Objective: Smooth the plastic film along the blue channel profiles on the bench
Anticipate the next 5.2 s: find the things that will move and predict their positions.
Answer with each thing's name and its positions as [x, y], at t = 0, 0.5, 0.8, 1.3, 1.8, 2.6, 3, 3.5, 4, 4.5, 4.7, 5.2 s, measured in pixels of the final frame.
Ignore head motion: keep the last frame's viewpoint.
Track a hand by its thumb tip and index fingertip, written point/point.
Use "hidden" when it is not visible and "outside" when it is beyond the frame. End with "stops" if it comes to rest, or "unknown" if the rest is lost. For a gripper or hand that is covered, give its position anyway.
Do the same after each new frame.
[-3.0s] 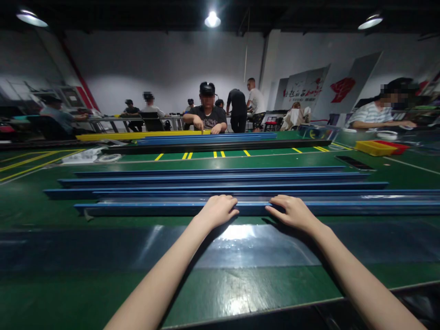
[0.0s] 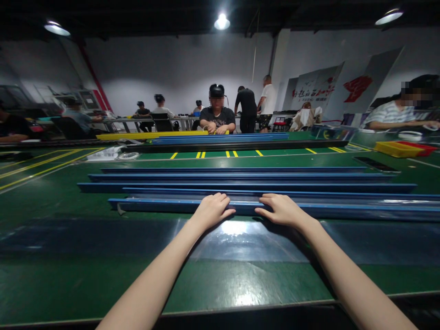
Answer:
right hand: [256, 210]/[261, 209] [256, 209]/[260, 208] [257, 209]/[260, 207] [256, 209]/[260, 207] [256, 209]/[259, 207] [256, 209]/[260, 207] [256, 209]/[261, 208] [256, 209]/[255, 203] [256, 209]/[252, 201] [256, 209]/[253, 201] [256, 209]/[253, 201] [256, 209]/[256, 203]

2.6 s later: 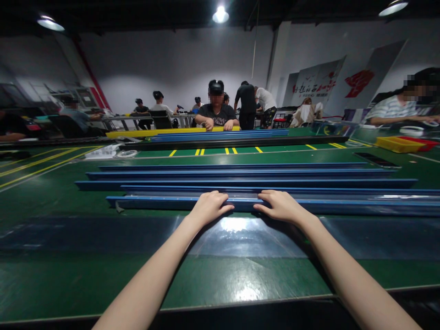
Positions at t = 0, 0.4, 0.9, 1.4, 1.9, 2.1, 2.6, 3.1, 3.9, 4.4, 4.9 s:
right hand: [255, 205]/[259, 204] [255, 205]/[260, 204] [255, 205]/[254, 199] [255, 205]/[251, 197] [255, 205]/[252, 198] [255, 205]/[252, 198] [255, 205]/[255, 200] [255, 205]/[255, 200] [255, 206]/[256, 201] [248, 204]/[248, 205] [261, 203]/[263, 207]

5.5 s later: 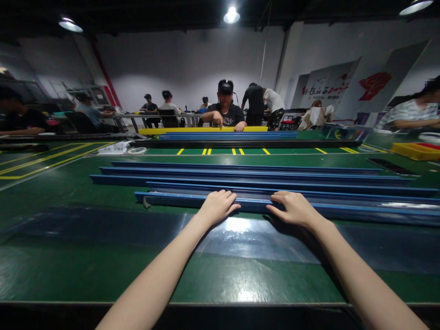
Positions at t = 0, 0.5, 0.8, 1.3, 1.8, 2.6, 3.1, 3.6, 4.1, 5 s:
right hand: [268, 206]/[273, 208] [263, 206]/[265, 205] stops

